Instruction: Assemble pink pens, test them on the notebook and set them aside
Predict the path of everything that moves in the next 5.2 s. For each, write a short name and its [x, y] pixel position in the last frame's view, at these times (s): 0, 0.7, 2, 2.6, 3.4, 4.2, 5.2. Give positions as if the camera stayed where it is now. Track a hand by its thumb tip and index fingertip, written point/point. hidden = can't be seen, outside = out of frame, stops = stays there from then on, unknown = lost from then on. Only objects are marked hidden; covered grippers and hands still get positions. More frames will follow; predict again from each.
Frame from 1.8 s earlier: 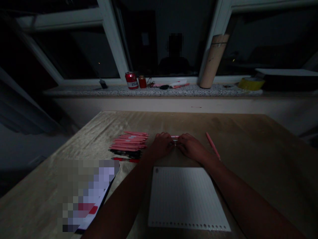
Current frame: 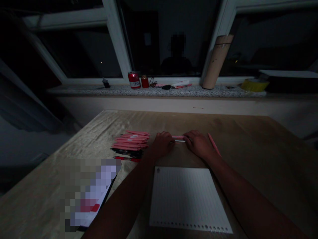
left hand: [175, 144]/[174, 143] [173, 139]/[172, 140] [166, 135]/[165, 136] [169, 136]/[168, 136] [170, 135]/[171, 135] [167, 142]/[169, 139] [168, 134]/[170, 133]

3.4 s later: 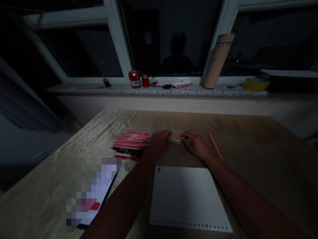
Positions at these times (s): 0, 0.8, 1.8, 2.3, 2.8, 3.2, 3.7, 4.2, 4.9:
pink pen barrel: [176, 138] [176, 140] [177, 135] [177, 134] [180, 132] [182, 134] [182, 133] [181, 135] [176, 135]
left hand: [170, 135]/[171, 135] [167, 141]/[169, 139] [169, 134]/[170, 132] [172, 133]/[174, 129] [175, 135]/[175, 131] [174, 135]/[174, 131] [171, 134]/[171, 130] [173, 136]/[174, 132] [178, 137]/[177, 136]

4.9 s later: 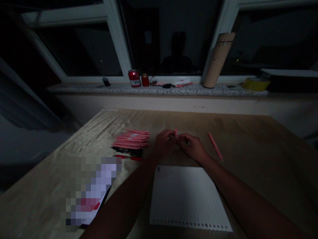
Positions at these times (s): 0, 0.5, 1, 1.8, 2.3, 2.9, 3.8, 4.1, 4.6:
pink pen barrel: [176, 134] [173, 132] [172, 132] [172, 131] [173, 131] [173, 133] [176, 134] [179, 136] [181, 138]
white ink refill: [177, 140] [178, 140] [178, 140] [184, 131] [184, 133] [183, 135] [185, 130] [188, 125] [187, 126]
left hand: [178, 136]/[177, 136] [175, 135]/[174, 135] [174, 134]/[173, 135] [174, 134]/[174, 134] [175, 134]/[174, 135] [175, 135]/[174, 135] [178, 137]/[177, 136] [182, 139]/[180, 139] [183, 140]/[182, 139]
right hand: [179, 142]/[177, 139] [184, 141]/[184, 142] [184, 141]/[185, 142] [188, 130]/[187, 129] [188, 132]/[186, 132] [184, 136]/[182, 138] [186, 130]/[183, 127] [189, 125]/[186, 120] [189, 126]/[186, 121]

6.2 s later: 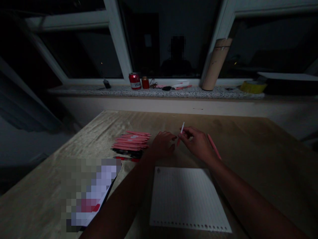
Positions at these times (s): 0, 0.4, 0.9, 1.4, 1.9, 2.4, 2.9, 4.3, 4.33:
left hand: [175, 146]/[176, 140] [169, 143]/[171, 141] [170, 142]/[169, 141] [173, 140]/[172, 141] [173, 127]/[174, 125] [175, 124]/[176, 121] [177, 126]/[178, 123] [168, 136]/[168, 134] [167, 137]/[167, 135]
right hand: [181, 135]/[180, 134] [182, 135]/[180, 134] [182, 135]/[180, 133] [182, 135]/[180, 134] [180, 137]/[177, 136] [177, 139]/[175, 140] [178, 140]/[176, 140] [179, 138]/[176, 136] [179, 138]/[176, 136]

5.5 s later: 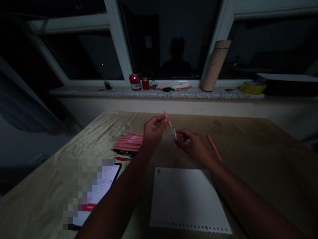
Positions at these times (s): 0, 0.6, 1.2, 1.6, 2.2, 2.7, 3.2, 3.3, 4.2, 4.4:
pink pen tip section: [168, 119] [171, 121] [175, 124] [178, 127] stops
left hand: [168, 119]/[169, 121] [172, 121]/[171, 122] [175, 124]/[174, 124] [178, 128]/[178, 127] [178, 129]/[179, 128] [178, 130]/[179, 128] [179, 134]/[179, 130] [178, 133]/[179, 130] [181, 133]/[178, 127] [180, 132]/[178, 126]
right hand: [177, 141]/[175, 134] [177, 141]/[175, 134] [178, 140]/[176, 132] [179, 139]/[178, 130] [180, 138]/[179, 128] stops

